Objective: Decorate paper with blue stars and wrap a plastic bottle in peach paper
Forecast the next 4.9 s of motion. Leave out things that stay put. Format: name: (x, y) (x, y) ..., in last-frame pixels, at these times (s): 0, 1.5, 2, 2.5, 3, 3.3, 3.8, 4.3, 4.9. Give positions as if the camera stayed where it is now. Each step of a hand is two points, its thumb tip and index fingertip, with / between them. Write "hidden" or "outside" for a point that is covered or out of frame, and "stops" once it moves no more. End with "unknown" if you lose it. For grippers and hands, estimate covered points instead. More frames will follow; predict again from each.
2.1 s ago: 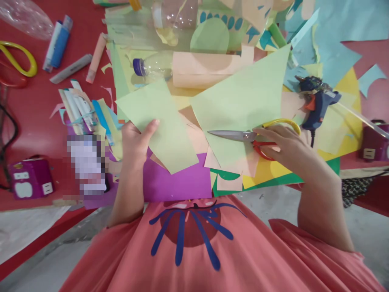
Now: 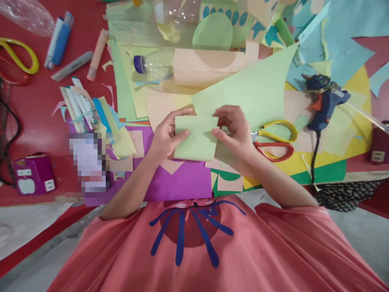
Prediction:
small light green paper piece: (196, 137) (198, 141) (198, 140) (197, 143) (199, 154) (207, 129) (194, 128) (198, 123) (202, 119)
left hand: (194, 132)/(189, 113) (196, 131)/(193, 125) (195, 130)/(191, 126) (195, 132)/(193, 127) (201, 141)/(202, 126) (194, 137)/(192, 114) (173, 115)/(158, 105) (177, 120)/(166, 110) (184, 122)/(170, 109)
right hand: (210, 130)/(216, 116) (206, 129)/(208, 125) (206, 129)/(208, 126) (208, 130)/(210, 131) (203, 139)/(207, 144) (219, 117)/(226, 123) (210, 128)/(222, 133) (214, 121)/(227, 127) (219, 118)/(229, 124)

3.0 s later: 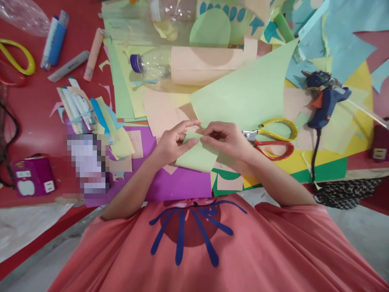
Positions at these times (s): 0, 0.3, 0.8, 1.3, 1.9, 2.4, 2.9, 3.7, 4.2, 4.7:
small light green paper piece: (198, 153) (205, 128) (192, 128) (197, 122) (200, 119) (204, 115) (205, 110) (206, 111) (206, 115) (206, 107)
left hand: (200, 141)/(201, 125) (193, 137)/(190, 113) (171, 115)/(155, 105) (175, 119)/(164, 110) (182, 121)/(168, 109) (184, 123)/(171, 108) (186, 125)/(173, 110) (187, 128)/(187, 124) (188, 137)/(184, 103) (193, 142)/(181, 100)
right hand: (201, 139)/(206, 144) (217, 115)/(225, 122) (209, 127)/(221, 133) (213, 120)/(225, 126) (217, 116)/(228, 123) (219, 113)/(231, 120) (223, 109)/(234, 117) (224, 112)/(234, 117) (223, 113)/(233, 118) (225, 108)/(233, 115)

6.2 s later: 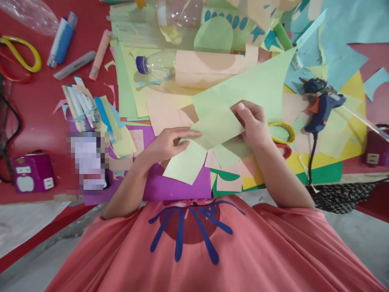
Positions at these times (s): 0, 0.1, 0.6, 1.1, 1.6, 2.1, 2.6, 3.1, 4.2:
scissors with yellow and red handles: (275, 138) (275, 138) (255, 137) (255, 139) (269, 144) (256, 147) (251, 146) stops
small light green paper piece: (204, 141) (197, 136) (187, 123) (190, 123) (188, 120) (194, 125) (196, 126) stops
left hand: (188, 143)/(202, 137) (185, 139)/(198, 132) (180, 139)/(184, 118) (182, 138)/(184, 117) (175, 138)/(180, 117) (177, 143)/(186, 124) (180, 144)/(189, 127) stops
right hand: (231, 103)/(230, 118) (240, 98)/(234, 109) (272, 146)/(260, 135) (265, 144)/(254, 135) (261, 154)/(261, 141) (250, 160)/(246, 145) (242, 158)/(241, 145) (241, 158)/(238, 145) (240, 158)/(238, 144)

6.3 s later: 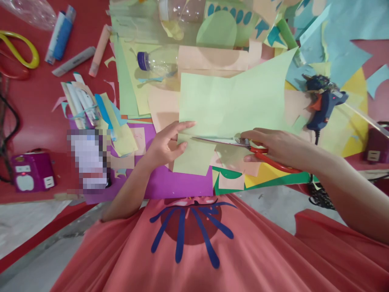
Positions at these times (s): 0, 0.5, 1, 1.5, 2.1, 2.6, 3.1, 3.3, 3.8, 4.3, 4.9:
scissors with yellow and red handles: (248, 144) (242, 145) (241, 145) (238, 144) (238, 144) (245, 138) (251, 131) (254, 128) stops
small light green paper piece: (199, 125) (203, 125) (203, 125) (204, 124) (205, 121) (189, 99) (188, 110) (199, 155) (198, 136) (201, 137) (195, 138)
left hand: (184, 143)/(194, 125) (187, 144)/(198, 128) (187, 144)/(197, 126) (188, 144)/(198, 127) (188, 144)/(199, 127) (180, 134)/(186, 117) (176, 121)/(160, 107) (199, 140)/(189, 134) (190, 127)/(182, 122) (193, 124)/(194, 123) (187, 125)/(193, 121)
right hand: (241, 157)/(235, 141) (232, 156)/(231, 143) (233, 155)/(231, 142) (229, 156)/(228, 143) (229, 156)/(229, 143) (237, 145)/(239, 136) (258, 132)/(255, 124) (232, 130)/(223, 123) (202, 123)/(207, 125) (205, 121)/(210, 116) (202, 126)/(196, 124)

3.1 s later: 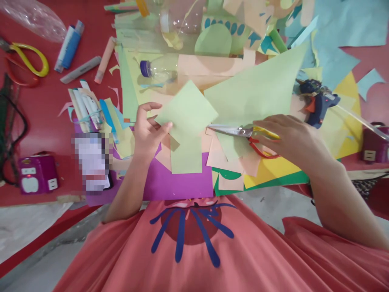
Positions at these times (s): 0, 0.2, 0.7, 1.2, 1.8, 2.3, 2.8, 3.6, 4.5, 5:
small light green paper piece: (187, 113) (198, 156) (197, 138) (200, 139) (195, 140) (196, 140) (198, 141) (197, 143) (195, 144) (195, 140)
left hand: (177, 124)/(161, 110) (199, 141)/(189, 136) (190, 129)/(182, 125) (193, 126)/(194, 126) (187, 127)/(193, 123) (185, 129)/(195, 127) (199, 133)/(197, 129) (197, 132)/(196, 128) (191, 131)/(194, 126) (188, 128)/(188, 127)
right hand: (255, 133)/(253, 125) (229, 132)/(221, 125) (202, 126)/(206, 127) (204, 123)/(209, 118) (201, 128)/(196, 126) (203, 126)/(198, 128) (198, 132)/(196, 128) (200, 130)/(198, 131) (202, 130)/(200, 128) (205, 128)/(200, 127)

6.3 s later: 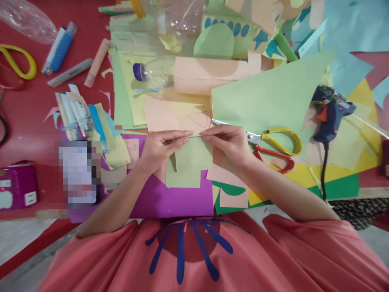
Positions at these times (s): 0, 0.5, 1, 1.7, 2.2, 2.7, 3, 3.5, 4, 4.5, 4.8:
left hand: (190, 139)/(192, 133) (191, 141)/(194, 136) (191, 140)/(190, 141) (191, 138)/(192, 133) (189, 142)/(193, 139) (190, 141)/(193, 137) (191, 138)/(193, 136) (194, 139)/(189, 131) (191, 137)/(190, 135) (194, 141)/(185, 128) (190, 136)/(186, 130)

